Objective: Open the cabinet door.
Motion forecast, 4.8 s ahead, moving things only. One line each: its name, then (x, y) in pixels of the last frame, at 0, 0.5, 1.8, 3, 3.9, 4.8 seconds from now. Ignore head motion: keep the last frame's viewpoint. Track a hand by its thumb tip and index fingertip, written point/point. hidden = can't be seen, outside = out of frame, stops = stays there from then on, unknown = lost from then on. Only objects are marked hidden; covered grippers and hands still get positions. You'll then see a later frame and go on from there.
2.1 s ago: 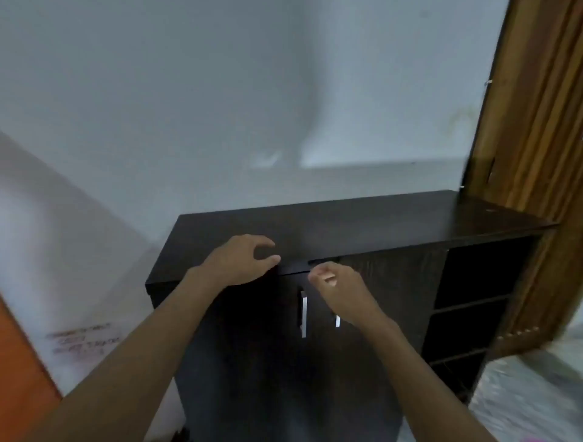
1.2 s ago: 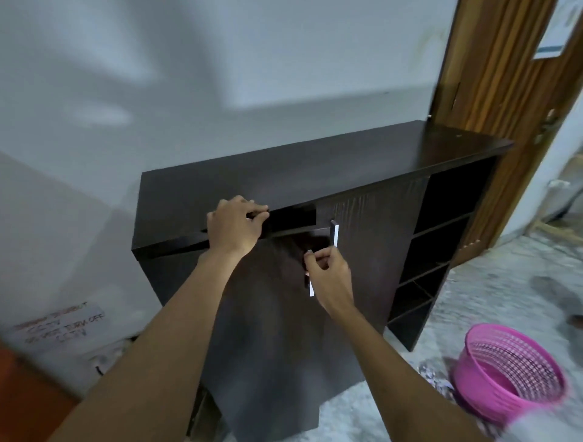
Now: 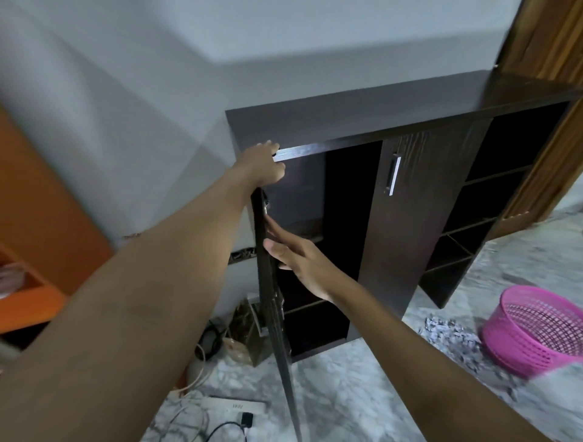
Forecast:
dark wooden cabinet door: (273, 314) (303, 381) stops
dark wooden cabinet door: (410, 228) (410, 228) (419, 235) (480, 257) (492, 254) (435, 238)
left hand: (282, 165)/(274, 145) (309, 153)/(309, 140) (384, 129)/(378, 124) (414, 135)/(414, 119) (441, 138)/(430, 118) (564, 325)/(559, 327)
right hand: (260, 242)/(262, 212) (360, 201)/(363, 186) (427, 169)/(427, 183) (564, 178)/(579, 150) (560, 194)/outside outside

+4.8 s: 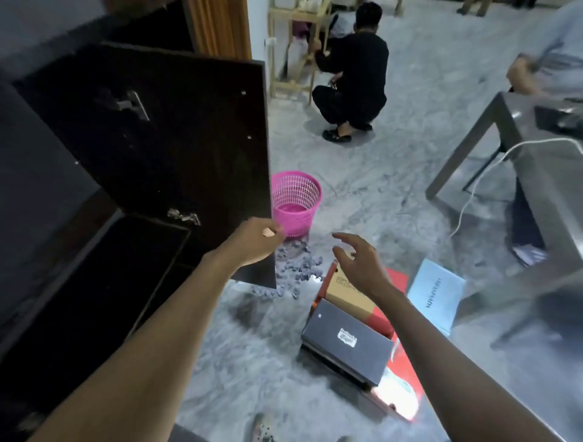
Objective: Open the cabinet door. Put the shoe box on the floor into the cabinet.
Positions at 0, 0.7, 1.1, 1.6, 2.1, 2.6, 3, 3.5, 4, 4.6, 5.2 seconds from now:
navy Onitsuka Tiger shoe box: (347, 341) (347, 352) (343, 363) (296, 365) (230, 362) (202, 372) (182, 371) (177, 373) (162, 369) (147, 363) (170, 384)
left hand: (284, 234)/(284, 234) (325, 331)/(310, 317) (318, 327)/(314, 318) (263, 324)/(260, 321) (194, 341)/(189, 343) (166, 380)/(161, 383) (160, 383)/(142, 392) (175, 381)/(160, 378) (158, 381)/(136, 372) (143, 376)/(120, 366) (165, 349)/(154, 345)
right hand: (334, 249)/(331, 237) (358, 348)/(372, 342) (360, 346)/(383, 345) (318, 332)/(340, 316) (243, 319)/(252, 293) (216, 345)/(204, 316) (194, 347)/(187, 324) (183, 344)/(188, 320) (171, 351)/(162, 330) (154, 347)/(147, 330) (183, 325)/(180, 321)

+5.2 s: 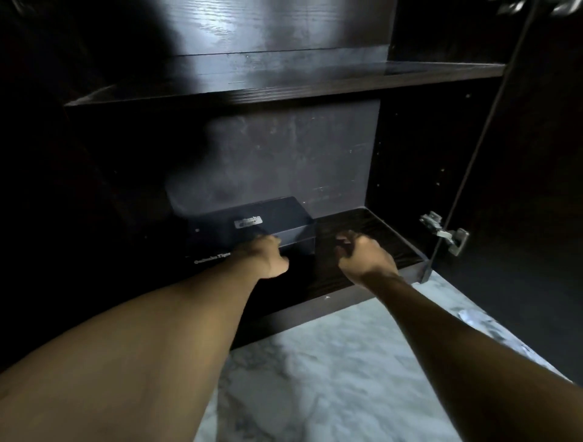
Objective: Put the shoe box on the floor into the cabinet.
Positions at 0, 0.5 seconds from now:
left hand: (285, 258)/(278, 244) (490, 305)/(477, 307)
right hand: (339, 250)/(338, 243) outside/(572, 321)

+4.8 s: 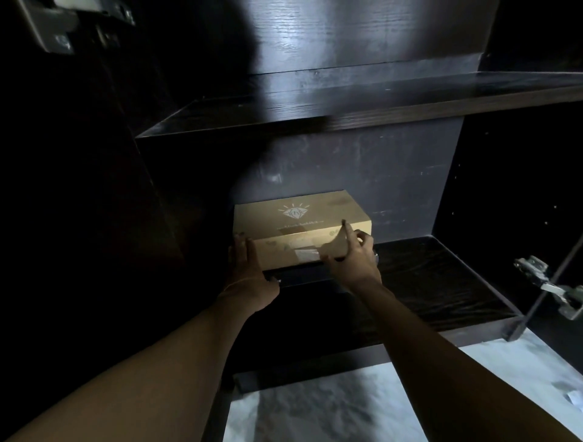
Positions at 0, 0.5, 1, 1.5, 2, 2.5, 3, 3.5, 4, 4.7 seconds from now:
tan shoe box with diamond logo: (299, 228) (340, 258) stops
black patterned Foamies shoe box: hidden hidden hidden hidden hidden hidden hidden hidden outside (342, 219)
left hand: (273, 276)/(247, 236) (288, 258)/(276, 236) (483, 293)/(472, 274) unknown
right hand: (322, 255)/(346, 219) (350, 237)/(360, 225) (582, 302)/(572, 278) unknown

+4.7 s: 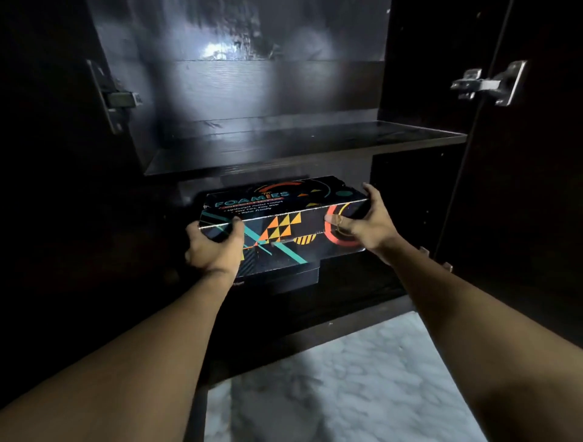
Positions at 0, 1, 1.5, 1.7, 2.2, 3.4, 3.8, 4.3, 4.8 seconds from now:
black patterned Foamies shoe box: (284, 223) (251, 208) (264, 221) stops
left hand: (233, 218)/(206, 222) (233, 240)/(205, 203) (257, 225)/(241, 212) (307, 217)/(303, 211) outside unknown
right hand: (331, 221)/(360, 186) (285, 223)/(305, 200) (311, 216)/(316, 207) (351, 210)/(354, 202) outside unknown

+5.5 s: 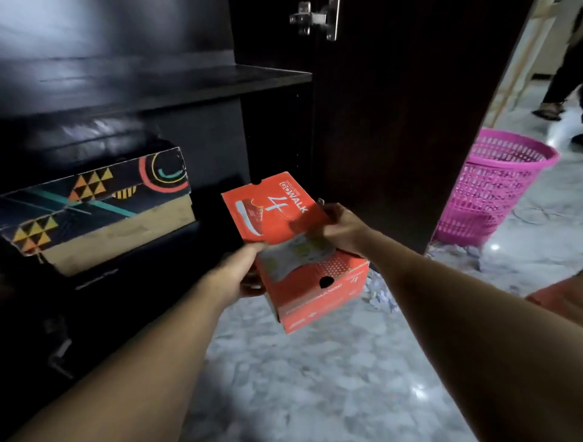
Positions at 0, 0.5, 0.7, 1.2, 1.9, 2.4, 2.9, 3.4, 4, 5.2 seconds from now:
red GoWalk 4 shoe box: (293, 248) (274, 250) (272, 241) (276, 222) (265, 203) (264, 201) (261, 208) (261, 208) hidden hidden
left hand: (272, 245)/(272, 258) (251, 253)/(252, 257) (248, 242)/(248, 245) (285, 239)/(266, 231) (261, 229)/(255, 223) (268, 220)/(257, 211) (308, 220)/(313, 217) outside outside outside
right hand: (318, 235)/(315, 225) (283, 241)/(285, 225) (295, 231)/(300, 225) (305, 244)/(318, 225) (283, 235)/(279, 217) (295, 229)/(286, 218) (352, 224)/(339, 214) outside outside outside

